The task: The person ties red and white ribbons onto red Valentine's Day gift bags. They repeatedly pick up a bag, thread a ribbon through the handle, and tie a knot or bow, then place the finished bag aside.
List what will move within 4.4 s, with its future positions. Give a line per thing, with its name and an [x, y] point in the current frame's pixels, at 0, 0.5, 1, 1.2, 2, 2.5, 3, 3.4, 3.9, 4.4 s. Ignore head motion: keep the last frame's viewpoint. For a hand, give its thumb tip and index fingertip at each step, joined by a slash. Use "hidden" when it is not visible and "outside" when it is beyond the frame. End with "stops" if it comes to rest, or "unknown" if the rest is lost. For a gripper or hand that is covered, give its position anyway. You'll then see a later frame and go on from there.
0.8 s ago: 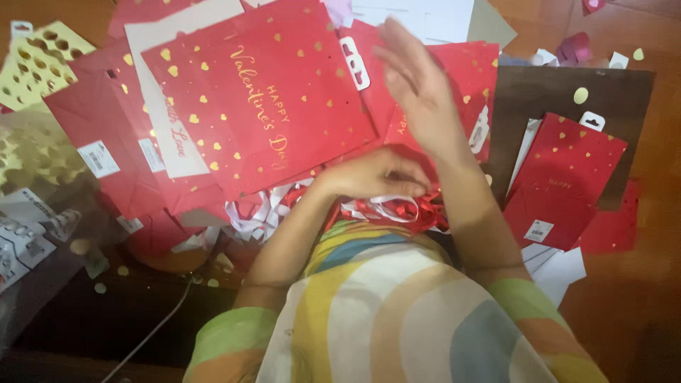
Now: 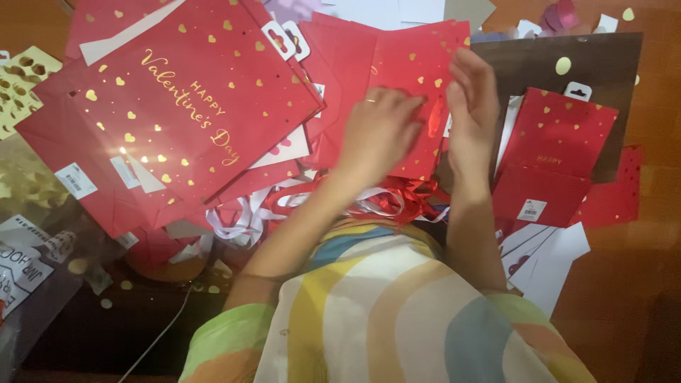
red gift bag with gold hearts: [392, 104] [397, 96] [380, 80] [387, 80] [390, 86] [378, 92] [379, 98] [379, 98] [379, 100] [378, 94]
red ribbon: [434, 117] [419, 96] [404, 75] [410, 83] [426, 102] [381, 78] [376, 87] [380, 85] [378, 94] [356, 75]
left hand: [415, 125]/[414, 96] [418, 110]/[408, 106] [407, 93]/[396, 94] [416, 111]/[399, 110] [419, 70]/[421, 37] [392, 77]/[387, 70] [392, 86]/[385, 83] [396, 88]/[386, 75] [401, 91]/[391, 65] [420, 123]/[408, 110]
right hand: [453, 86]/[464, 55] [430, 84]/[428, 60] [416, 99]/[415, 60] [426, 99]/[429, 48] [434, 90]/[442, 52] [414, 72]/[414, 55] [420, 74]/[417, 67] [419, 78]/[424, 68] [430, 70]/[417, 64] [461, 71]/[444, 60]

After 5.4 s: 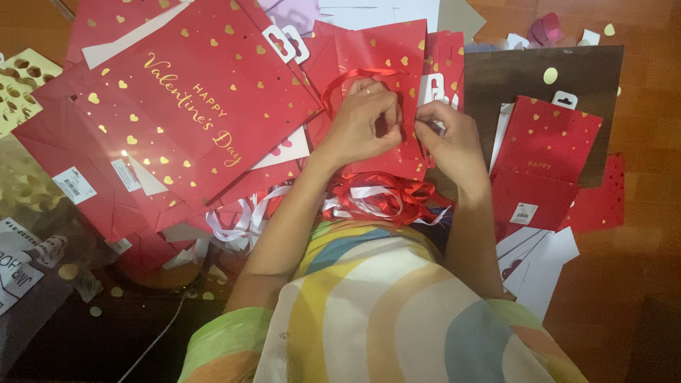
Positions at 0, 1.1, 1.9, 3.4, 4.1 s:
red gift bag with gold hearts: [376, 101] [378, 99] [389, 94] [354, 89] [350, 89]
red ribbon: [351, 76] [356, 78] [342, 107] [419, 80] [409, 87]
left hand: [396, 130]/[382, 125] [390, 121]/[378, 119] [409, 121]/[410, 115] [419, 111]/[407, 107] [416, 105]/[403, 106]
right hand: [417, 126]/[418, 117] [410, 119]/[418, 110] [436, 106]/[434, 107] [439, 94]/[446, 65] [427, 107]/[446, 65]

